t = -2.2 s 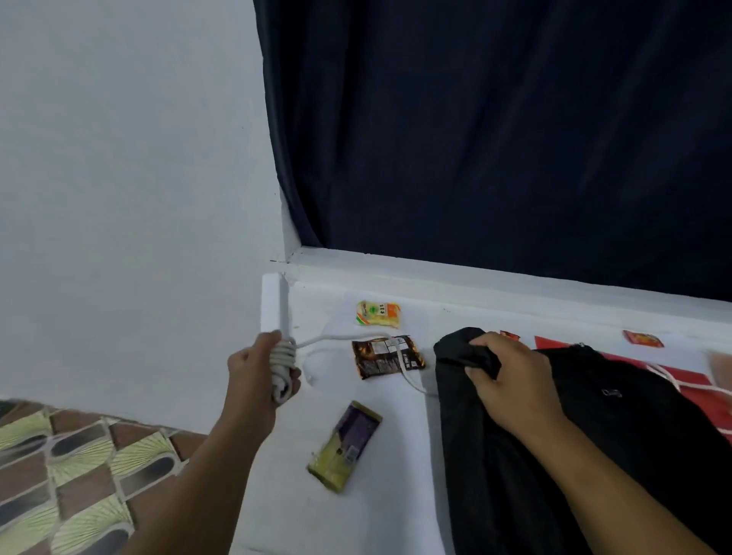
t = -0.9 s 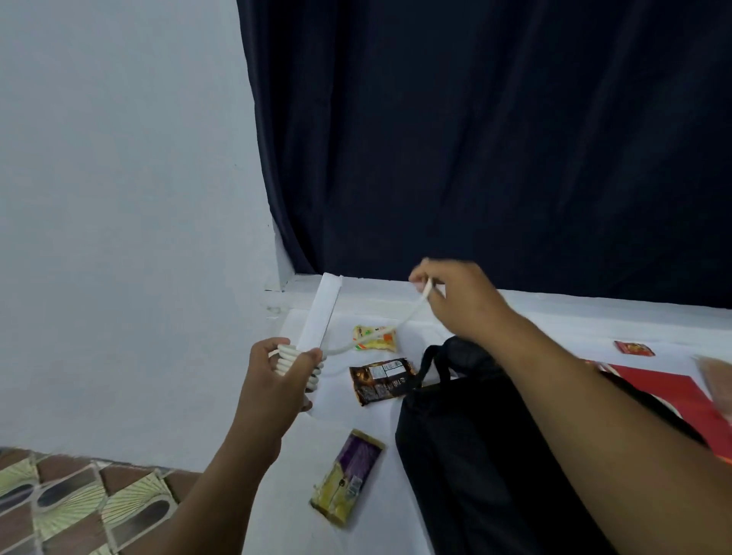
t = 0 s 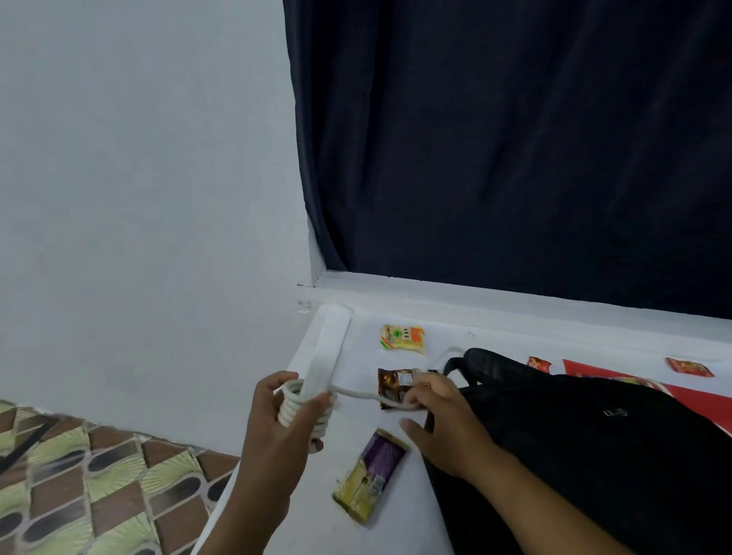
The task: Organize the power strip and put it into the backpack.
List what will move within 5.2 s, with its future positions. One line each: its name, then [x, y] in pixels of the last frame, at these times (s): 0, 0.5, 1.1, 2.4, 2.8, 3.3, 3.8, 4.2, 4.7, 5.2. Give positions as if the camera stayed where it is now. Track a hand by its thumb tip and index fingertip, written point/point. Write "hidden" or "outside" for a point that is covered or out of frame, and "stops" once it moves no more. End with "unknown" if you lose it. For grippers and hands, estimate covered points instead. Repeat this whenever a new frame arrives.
white power strip with cord: [318, 373] [302, 344] [340, 348] [330, 356] [343, 364] [317, 363] [350, 400] [354, 411] [344, 410] [323, 377]
left hand: [322, 394]/[307, 379] [315, 353]/[296, 342] [359, 352]/[337, 341] [352, 369]/[318, 361] [345, 394]/[342, 371] [335, 385]/[308, 371] [360, 435]/[340, 382] [378, 435]/[345, 394] [343, 439]/[339, 408] [318, 394]/[313, 357]
right hand: [402, 420]/[403, 409] [486, 344]/[483, 345] [500, 347]/[495, 342] [388, 409]/[383, 361] [371, 391]/[362, 366] [406, 412]/[387, 397] [389, 405]/[376, 399] [363, 406]/[362, 364] [426, 363]/[426, 354] [394, 405]/[391, 412]

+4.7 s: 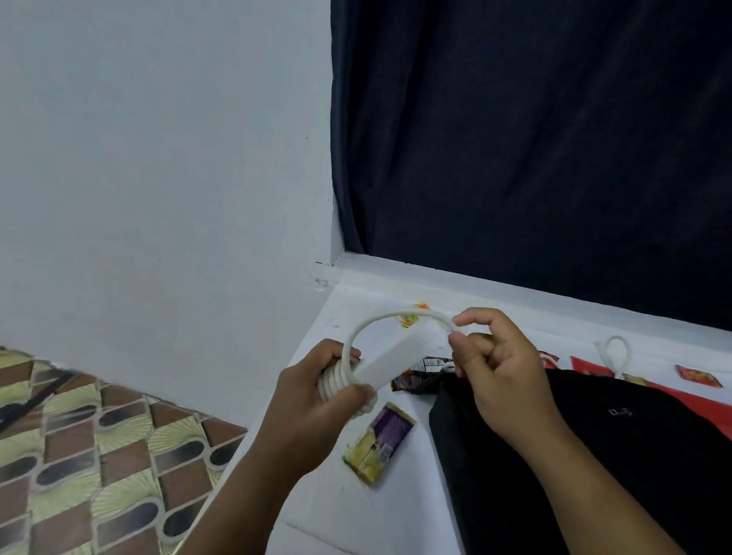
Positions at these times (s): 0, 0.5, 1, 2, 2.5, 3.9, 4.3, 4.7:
white power strip with cord: [372, 370] [351, 340] [321, 330] [375, 359] [369, 345] [377, 360] [376, 372] [365, 347]
left hand: [370, 393]/[366, 369] [347, 354]/[343, 320] [334, 343]/[311, 331] [381, 368]/[372, 363] [364, 350]/[353, 308] [399, 375]/[366, 352] [387, 376]/[378, 366] [375, 342]/[353, 303]
right hand: [451, 335]/[453, 325] [414, 373]/[412, 379] [418, 385]/[406, 383] [442, 356]/[443, 352] [412, 371]/[415, 373] [417, 338]/[413, 321] [456, 338]/[459, 337] [420, 374]/[423, 382]

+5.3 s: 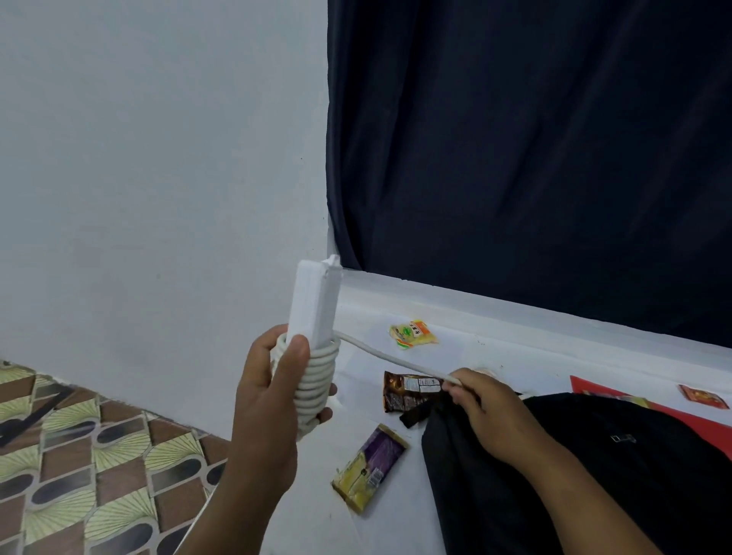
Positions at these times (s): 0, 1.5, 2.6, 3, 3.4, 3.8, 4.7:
white power strip with cord: [310, 349] [342, 373] [354, 390] [313, 361] [337, 371] [361, 398] [318, 379]
left hand: [304, 341]/[311, 334] [351, 385]/[349, 349] [366, 384]/[360, 363] [325, 349]/[320, 337] [364, 388]/[336, 357] [398, 415]/[362, 378] [307, 352]/[326, 354]
right hand: [451, 387]/[448, 399] [383, 378]/[372, 374] [377, 378]/[380, 388] [456, 361]/[455, 364] [403, 379]/[399, 378] [373, 343]/[369, 342] [391, 419]/[383, 408]

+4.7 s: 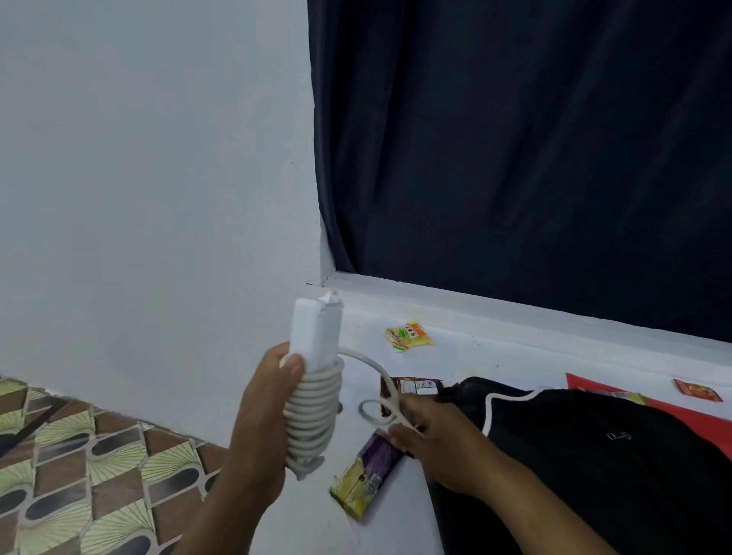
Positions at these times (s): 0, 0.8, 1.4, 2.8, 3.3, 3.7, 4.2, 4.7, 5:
white power strip with cord: [312, 387] [325, 388] [288, 402] [335, 428] [336, 425] [325, 408] [315, 392] [354, 444] [353, 431]
left hand: [299, 360]/[319, 361] [318, 363]/[325, 356] [300, 368]/[294, 371] [361, 406]/[353, 403] [348, 408]/[347, 368] [323, 378]/[341, 348] [323, 373]/[323, 363] [364, 416]/[387, 395] [375, 420]/[373, 395]
right hand: [387, 424]/[379, 413] [362, 407]/[372, 339] [365, 412]/[385, 425] [342, 374]/[344, 356] [405, 354]/[400, 391] [383, 385]/[400, 410] [418, 396]/[407, 387] [361, 383]/[345, 374] [363, 371]/[368, 373]

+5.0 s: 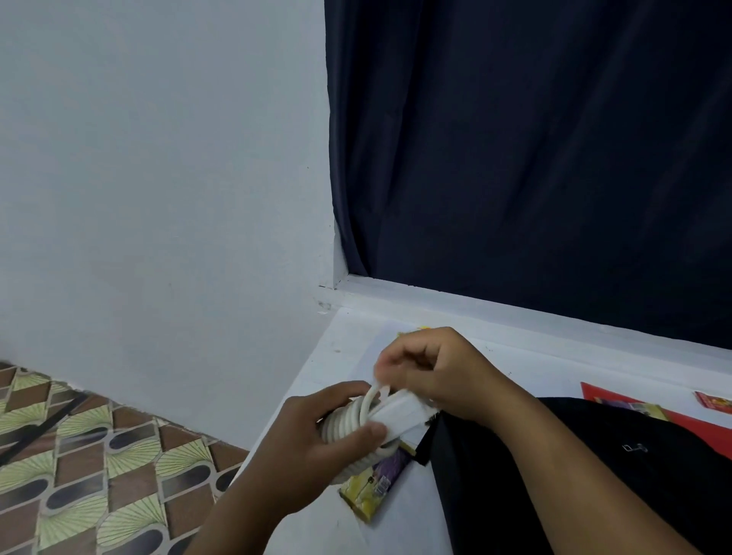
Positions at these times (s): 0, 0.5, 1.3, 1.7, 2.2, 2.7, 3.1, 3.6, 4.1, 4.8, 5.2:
white power strip with cord: [364, 431] [335, 405] [350, 417] [353, 417] [332, 411] [321, 413] [334, 421] [394, 447] [633, 513] outside outside
left hand: [386, 421]/[384, 397] [321, 373]/[348, 359] [389, 445]/[368, 387] [386, 429]/[371, 393] [335, 393]/[352, 363] [339, 408]/[342, 370] [357, 419]/[348, 392] [415, 431]/[408, 404] [659, 537]/[608, 468] outside outside
right hand: [374, 373]/[379, 375] [412, 382]/[416, 398] [358, 411]/[366, 406] [366, 348]/[366, 352] [333, 445]/[330, 416] [446, 386]/[442, 384] [449, 466]/[438, 463] [530, 460]/[514, 452] outside/[713, 514] outside outside

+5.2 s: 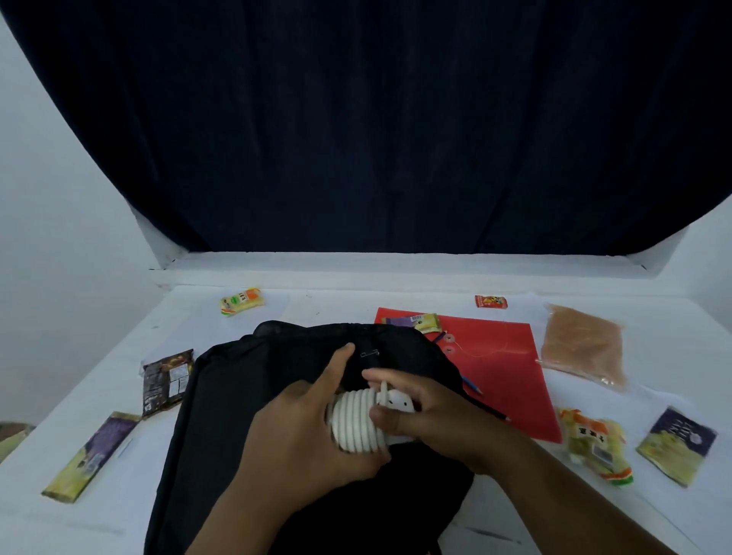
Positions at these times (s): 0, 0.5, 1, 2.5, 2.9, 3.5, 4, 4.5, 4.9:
white power strip with cord: [361, 419] [431, 379] [493, 377] [423, 428] [344, 468] [350, 500] hidden hidden hidden
black backpack: [309, 446] [309, 446] [317, 417] [298, 433] [298, 436] [300, 444] [305, 432] [296, 430] [290, 435]
left hand: [390, 465]/[352, 338] [462, 416]/[426, 306] [446, 366]/[426, 329] [313, 435]/[303, 418] [277, 413]/[287, 382] [296, 430]/[297, 397] [323, 396]/[316, 357] [353, 431]/[341, 379] [365, 541]/[376, 505]
right hand: [364, 408]/[358, 366] [440, 374]/[445, 351] [517, 379]/[525, 370] [431, 428]/[445, 394] [324, 457]/[337, 440] [359, 507]/[351, 432] [335, 480]/[340, 472] [363, 490]/[356, 468] outside/[419, 527]

